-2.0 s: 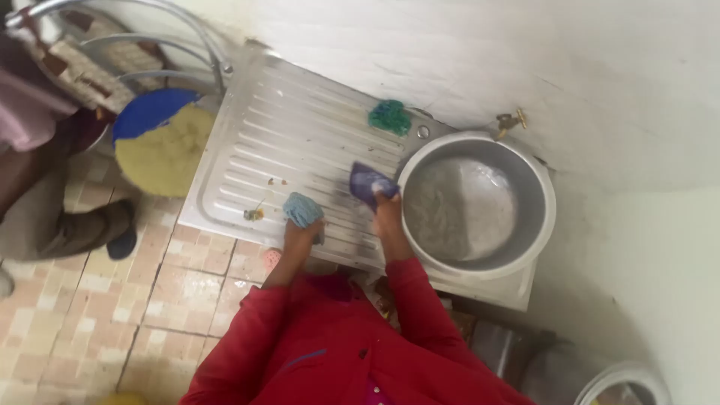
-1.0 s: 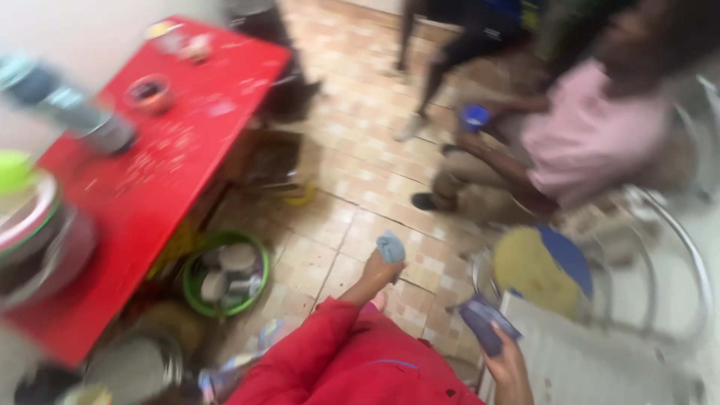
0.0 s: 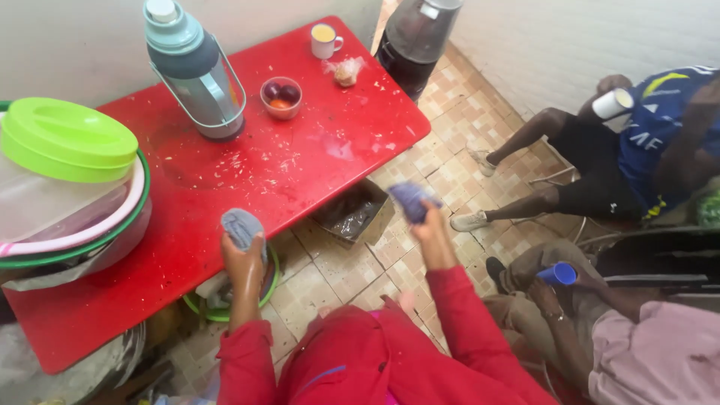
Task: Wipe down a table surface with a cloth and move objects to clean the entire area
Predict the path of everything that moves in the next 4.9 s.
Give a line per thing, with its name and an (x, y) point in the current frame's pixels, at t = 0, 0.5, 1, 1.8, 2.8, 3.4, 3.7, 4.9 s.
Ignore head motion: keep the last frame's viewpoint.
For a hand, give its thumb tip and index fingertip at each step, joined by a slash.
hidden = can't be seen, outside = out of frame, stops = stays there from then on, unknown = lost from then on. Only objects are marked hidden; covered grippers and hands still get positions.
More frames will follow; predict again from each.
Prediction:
light blue cloth: (242, 227) (266, 197) (288, 188) (295, 187) stops
purple scouring pad: (413, 200) (401, 120) (344, 137) (314, 148) (340, 128) (329, 150) (389, 112) (371, 140)
left hand: (263, 234)/(229, 231) (282, 204)/(253, 200) (300, 198)/(272, 190) (307, 196)/(277, 192) (300, 195)/(274, 186) stops
right hand: (418, 190)/(420, 191) (399, 118)/(398, 118) (345, 145)/(348, 144) (314, 161)/(303, 147) (341, 133)/(332, 130) (336, 161)/(326, 148) (378, 132)/(384, 112) (372, 145)/(373, 138)

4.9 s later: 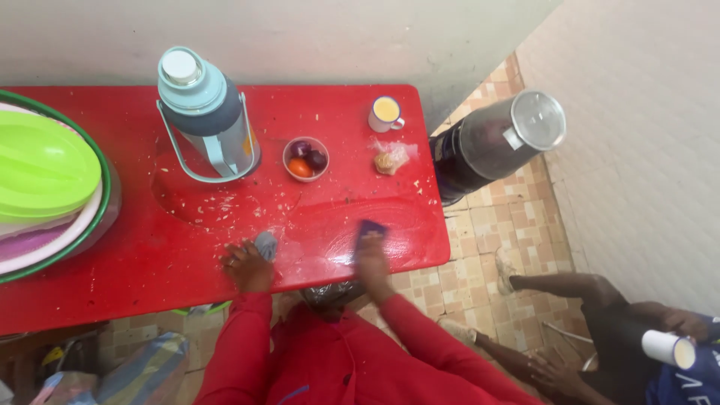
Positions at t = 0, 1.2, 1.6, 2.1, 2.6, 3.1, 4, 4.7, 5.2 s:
light blue cloth: (264, 245) (264, 246) (263, 244) (237, 242) (237, 242) (237, 242) (251, 236) (240, 246) (240, 246)
purple scouring pad: (370, 237) (287, 219) (424, 210) (346, 220) (344, 218) (345, 220) (318, 206) stops
light blue thermos flask: (209, 117) (209, 117) (209, 117) (209, 117) (180, 75) (152, 45) (157, 55) stops
small clear plastic bag of food: (389, 159) (389, 159) (389, 159) (389, 159) (389, 159) (389, 159) (385, 151) (295, 227) (150, 250)
left hand: (269, 257)/(242, 238) (259, 253)/(238, 237) (266, 257)/(238, 236) (253, 174)/(197, 168) (195, 120)/(159, 112) (175, 100)/(137, 88) (255, 256)/(244, 229) (313, 240)/(284, 204) (151, 245)/(144, 237)
right hand: (370, 242)/(373, 236) (289, 243)/(287, 226) (408, 221)/(419, 210) (340, 243)/(343, 230) (336, 235)/(341, 223) (336, 235)/(340, 227) (364, 158)/(388, 148) (295, 217)/(294, 225) (307, 219)/(305, 219)

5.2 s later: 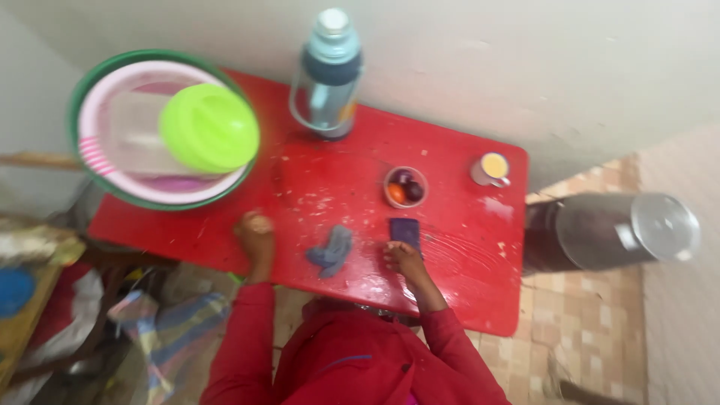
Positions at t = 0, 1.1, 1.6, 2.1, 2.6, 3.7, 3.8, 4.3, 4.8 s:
light blue cloth: (332, 251) (332, 251) (348, 234) (352, 238) (349, 236) (349, 235) (349, 238) (341, 228) (345, 228)
purple scouring pad: (404, 234) (396, 233) (505, 247) (413, 220) (416, 183) (477, 252) (499, 282) (352, 243) (492, 256)
clear bowl with onions and a tomato: (405, 187) (337, 175) (333, 169) stops
left hand: (260, 219)/(258, 211) (323, 179)/(319, 183) (349, 238)/(343, 220) (351, 242)/(346, 225) (349, 240)/(345, 223) (349, 241)/(345, 224) (349, 240)/(345, 223) (341, 236)/(339, 220) (346, 231)/(352, 219)
right hand: (391, 245)/(388, 244) (404, 251)/(410, 243) (491, 250)/(512, 246) (403, 233)/(413, 213) (405, 201)/(421, 182) (467, 270)/(473, 253) (487, 291)/(496, 277) (337, 266)/(347, 248) (478, 253)/(500, 250)

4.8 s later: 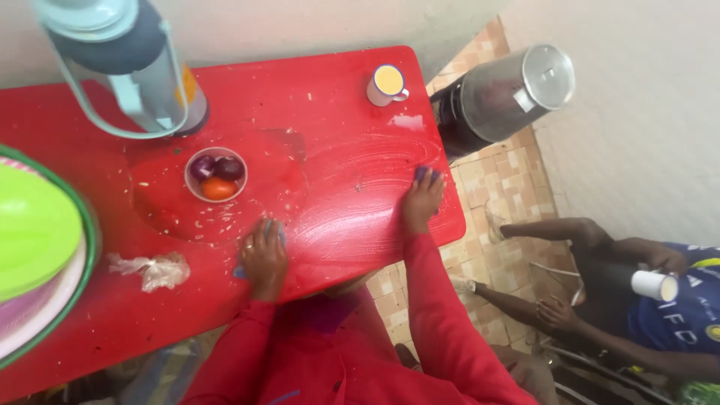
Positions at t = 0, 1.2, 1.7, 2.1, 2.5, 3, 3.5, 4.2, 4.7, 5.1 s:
light blue cloth: (274, 235) (290, 195) stops
purple scouring pad: (426, 177) (430, 163) (433, 143) (383, 94) (371, 147) (327, 97) (385, 64) (379, 92) (356, 178) (322, 109)
white blue-rimmed mug of tea: (386, 84) (377, 84) (351, 83) (311, 84) (299, 84) (291, 87) (269, 103) (260, 112) (269, 124) (262, 126)
left hand: (277, 234)/(276, 218) (388, 99)/(395, 97) (349, 110)/(356, 110) (309, 113)/(317, 111) (294, 111)/(305, 113) (286, 116)/(293, 117) (261, 136)/(273, 145) (259, 146)/(273, 155) (265, 162)/(280, 172) (260, 164)/(274, 174)
right hand: (412, 178)/(430, 165) (420, 172)/(427, 154) (423, 153)/(434, 135) (377, 109)/(387, 87) (372, 154)/(370, 140) (335, 109)/(328, 85) (376, 75)/(384, 56) (370, 106)/(377, 85) (355, 192)/(352, 168) (325, 125)/(321, 104)

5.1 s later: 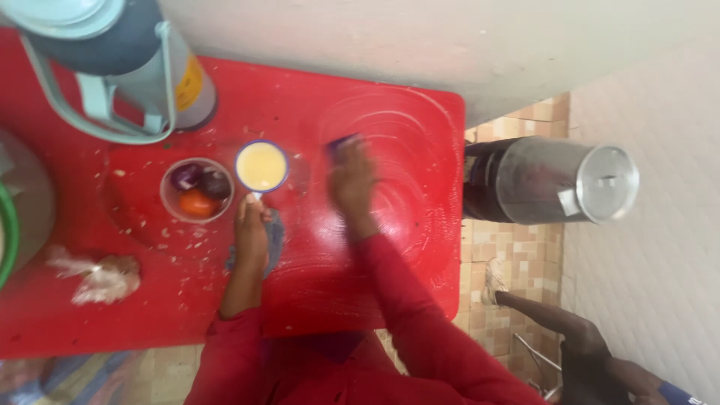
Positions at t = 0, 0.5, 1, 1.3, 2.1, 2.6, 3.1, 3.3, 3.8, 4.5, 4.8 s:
light blue cloth: (271, 241) (271, 241) (271, 241) (271, 241) (271, 241) (271, 241) (271, 241) (268, 236) (211, 265) stops
purple scouring pad: (343, 150) (435, 168) (322, 85) (349, 130) (413, 233) (369, 210) (358, 247) (320, 171) (309, 245) (415, 234) (254, 246)
white blue-rimmed mug of tea: (261, 166) (260, 161) (252, 149) (259, 138) (375, 115) (376, 112) (384, 123) stops
left hand: (251, 197)/(262, 211) (244, 192)/(258, 209) (240, 183)/(255, 200) (244, 173)/(259, 188) (358, 140)/(362, 152) (361, 137)/(363, 135) (340, 165)/(334, 156) (306, 235)/(301, 222) (229, 284)/(222, 263) (220, 272)/(224, 266) (218, 268)/(223, 264)
right hand: (340, 167)/(345, 144) (423, 173)/(438, 156) (314, 95)/(322, 78) (267, 167)/(263, 141) (404, 254)/(410, 229) (369, 236)/(368, 221) (348, 264)/(355, 237) (312, 190)/(314, 162) (310, 258)/(304, 234) (398, 241)/(417, 226) (254, 257)/(255, 235)

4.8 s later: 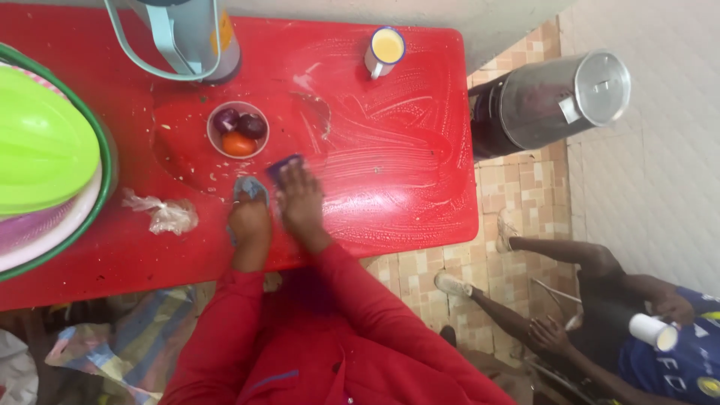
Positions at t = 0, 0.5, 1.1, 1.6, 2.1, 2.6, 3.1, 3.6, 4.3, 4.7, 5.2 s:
purple scouring pad: (286, 171) (448, 194) (326, 181) (289, 195) (390, 191) (395, 197) (320, 136) (447, 112) (308, 43) (321, 118) (334, 111)
right hand: (287, 182)/(286, 160) (433, 203)/(445, 185) (325, 194)/(330, 173) (293, 211)/(294, 188) (375, 195)/(391, 181) (383, 203)/(398, 188) (328, 155)/(328, 134) (430, 124)/(445, 107) (306, 65)/(302, 40) (308, 134)/(312, 111) (323, 126)/(332, 105)

